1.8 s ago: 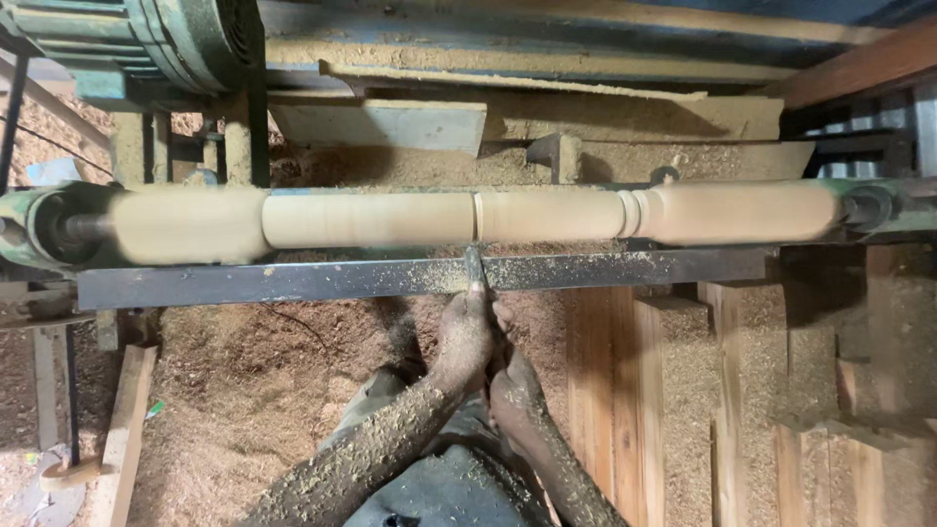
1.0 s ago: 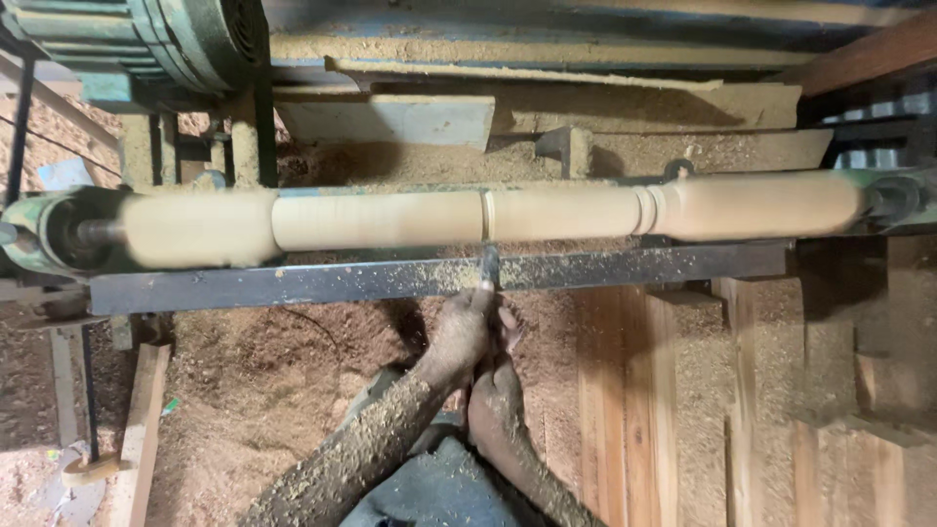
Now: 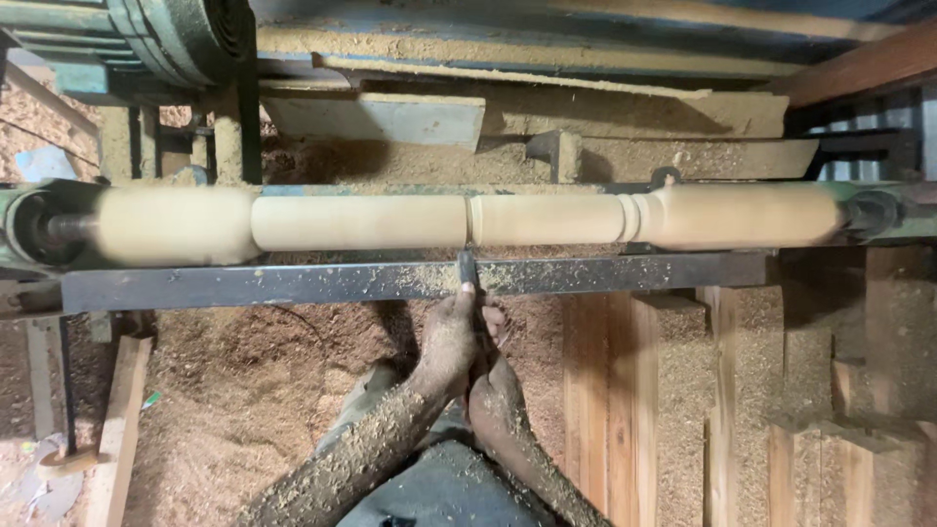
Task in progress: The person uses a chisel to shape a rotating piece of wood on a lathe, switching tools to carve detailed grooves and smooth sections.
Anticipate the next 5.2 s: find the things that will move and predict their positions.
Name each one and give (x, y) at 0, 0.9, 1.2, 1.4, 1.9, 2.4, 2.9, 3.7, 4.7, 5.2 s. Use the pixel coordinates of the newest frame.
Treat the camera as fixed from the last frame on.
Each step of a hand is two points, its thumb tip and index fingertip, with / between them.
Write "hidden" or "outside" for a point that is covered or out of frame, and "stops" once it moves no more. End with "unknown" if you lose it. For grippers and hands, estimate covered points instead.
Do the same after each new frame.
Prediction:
narrow steel turning chisel: (476, 328) (478, 330) (481, 329) (485, 335) stops
left hand: (466, 290)/(489, 303) (464, 292)/(486, 300) (474, 294)/(489, 301) (474, 295)/(496, 308) (484, 294)/(503, 305) (488, 293)/(508, 308) (491, 291)/(509, 314) (485, 296)/(501, 304) (492, 315)/(509, 309) (478, 291)/(499, 305)
right hand: (470, 343)/(462, 337) (484, 354)/(483, 340) (489, 365)/(485, 350) (492, 360)/(485, 349) (497, 369)/(487, 361) (499, 359)/(481, 365) (494, 344)/(481, 333) (487, 364)/(472, 368) (495, 349)/(488, 345) (489, 356)/(477, 361)

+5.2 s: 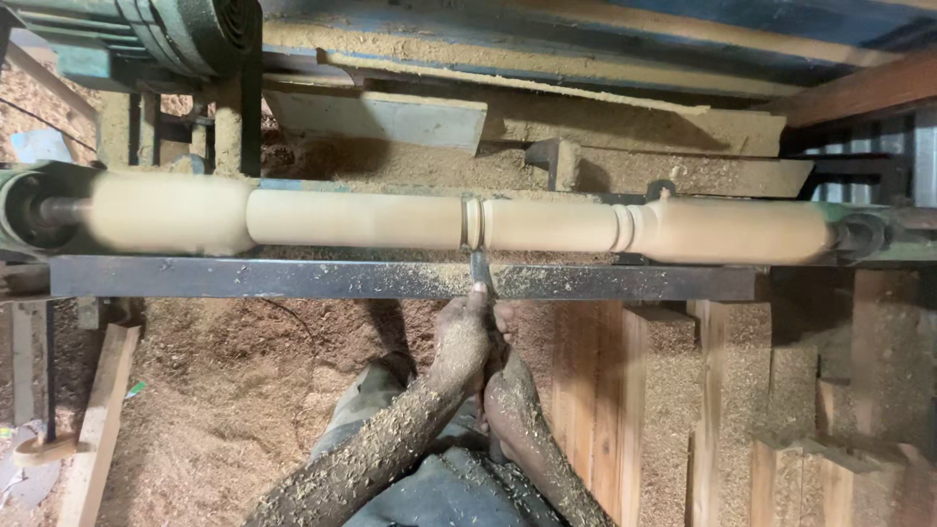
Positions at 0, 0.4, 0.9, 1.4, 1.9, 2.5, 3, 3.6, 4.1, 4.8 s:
narrow steel turning chisel: (489, 331) (489, 330) (490, 329) (492, 328) (473, 328) (468, 329) (475, 331) (464, 331) (461, 327) (465, 342)
left hand: (479, 286)/(499, 301) (477, 289)/(495, 296) (481, 291)/(494, 305) (476, 288)/(495, 304) (463, 282)/(482, 298) (463, 282)/(487, 294) (465, 282)/(480, 299) (458, 285)/(477, 312) (459, 287)/(482, 310) (448, 326)/(474, 323)
right hand: (487, 352)/(474, 358) (493, 345)/(485, 333) (492, 339)/(481, 327) (492, 337)/(476, 325) (477, 348)/(476, 331) (475, 338)/(460, 326) (470, 338)/(464, 325) (462, 357)/(450, 360) (451, 362)/(445, 359) (454, 336)/(434, 334)

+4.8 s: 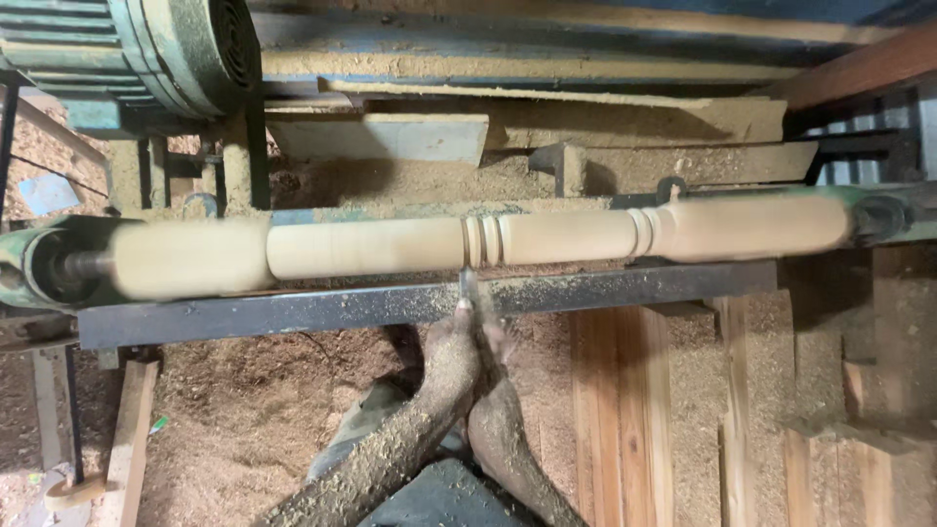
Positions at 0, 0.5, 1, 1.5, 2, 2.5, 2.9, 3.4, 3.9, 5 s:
narrow steel turning chisel: (474, 346) (482, 327) (481, 339) (486, 325) (489, 335) (490, 335) (538, 359) (432, 364) (384, 388) (337, 363)
left hand: (455, 331)/(481, 325) (462, 281)/(486, 302) (470, 301)/(493, 311) (472, 281)/(499, 291) (478, 292)/(497, 316) (476, 293)/(495, 309) (441, 357)/(469, 367) (360, 420)/(382, 421) (342, 363)/(374, 358) (322, 304)/(351, 330)
right hand: (463, 340)/(443, 340) (480, 352)/(468, 339) (485, 359)/(469, 365) (497, 339)/(485, 325) (482, 346)/(476, 339) (487, 347)/(480, 325) (519, 377)/(531, 371) (430, 397)/(439, 377) (382, 397)/(379, 414) (337, 365)/(325, 404)

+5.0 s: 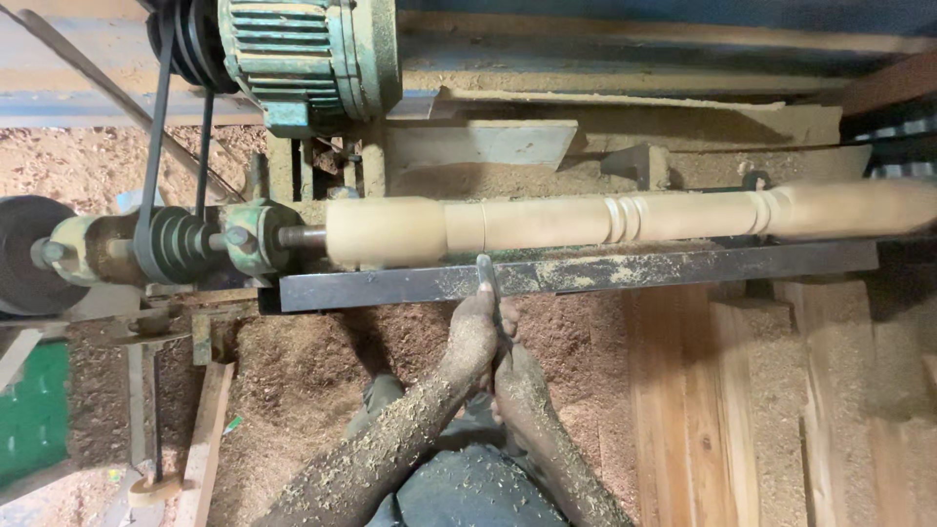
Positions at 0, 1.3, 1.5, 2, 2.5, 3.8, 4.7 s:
left hand: (480, 282)/(506, 306) (477, 285)/(502, 306) (477, 284)/(499, 301) (480, 288)/(501, 306) (471, 282)/(499, 301) (470, 290)/(491, 305) (458, 300)/(478, 304)
right hand: (501, 334)/(486, 370) (491, 343)/(473, 351) (483, 351)/(473, 355) (508, 334)/(479, 344) (496, 336)/(480, 351) (488, 352)/(485, 342) (485, 355)/(476, 366)

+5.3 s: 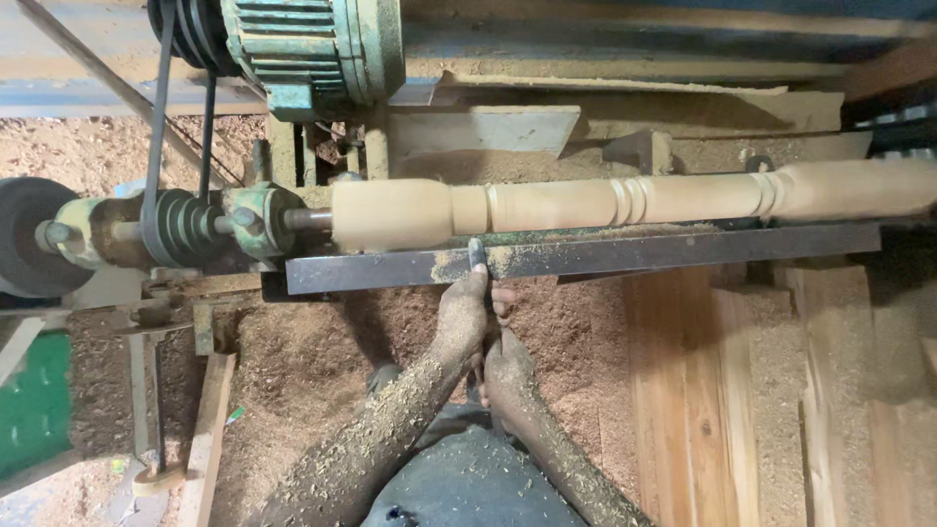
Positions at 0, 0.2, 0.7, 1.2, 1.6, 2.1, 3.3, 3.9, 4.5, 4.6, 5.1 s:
right hand: (495, 331)/(479, 348) (494, 333)/(478, 353) (495, 330)/(473, 344) (497, 334)/(483, 351) (494, 340)/(478, 348) (493, 342)/(483, 339) (493, 330)/(484, 320) (500, 321)/(487, 341) (495, 342)/(489, 325) (492, 334)/(481, 330) (497, 343)/(496, 330)

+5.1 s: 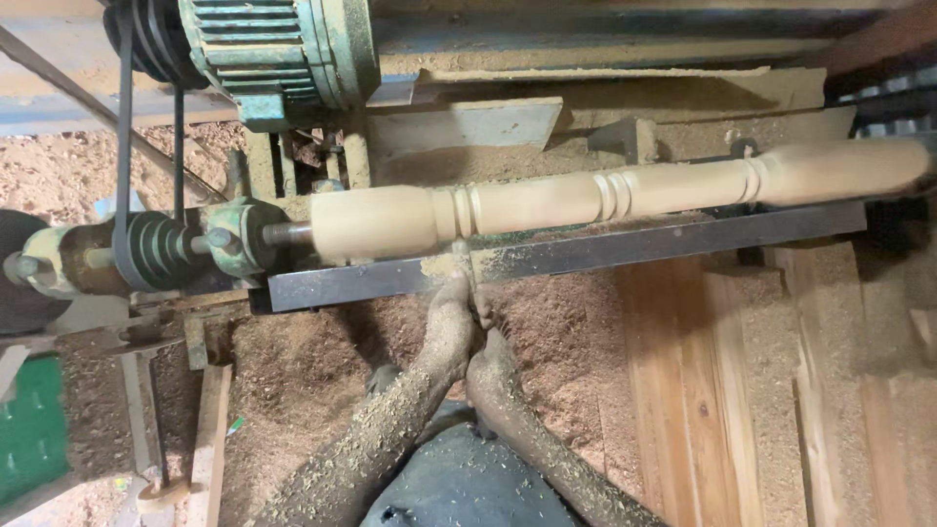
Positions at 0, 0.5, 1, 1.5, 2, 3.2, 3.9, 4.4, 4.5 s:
narrow steel turning chisel: (474, 316) (473, 321) (478, 333) (463, 385) outside outside hidden hidden hidden
wide flat chisel with wooden handle: hidden hidden hidden hidden outside outside (422, 359) (442, 312) (441, 313)
left hand: (454, 272)/(476, 285) (457, 274)/(476, 288) (456, 276)/(480, 288) (333, 428)/(337, 418) outside outside (378, 337)/(403, 328) (402, 285)/(426, 291) (402, 285)/(426, 291)
right hand: (489, 343)/(487, 330) (486, 339)/(478, 340) (481, 342)/(469, 345) (479, 396)/(494, 364) outside/(82, 501) outside (452, 391)/(452, 347) (460, 343)/(461, 308) (454, 344)/(455, 306)

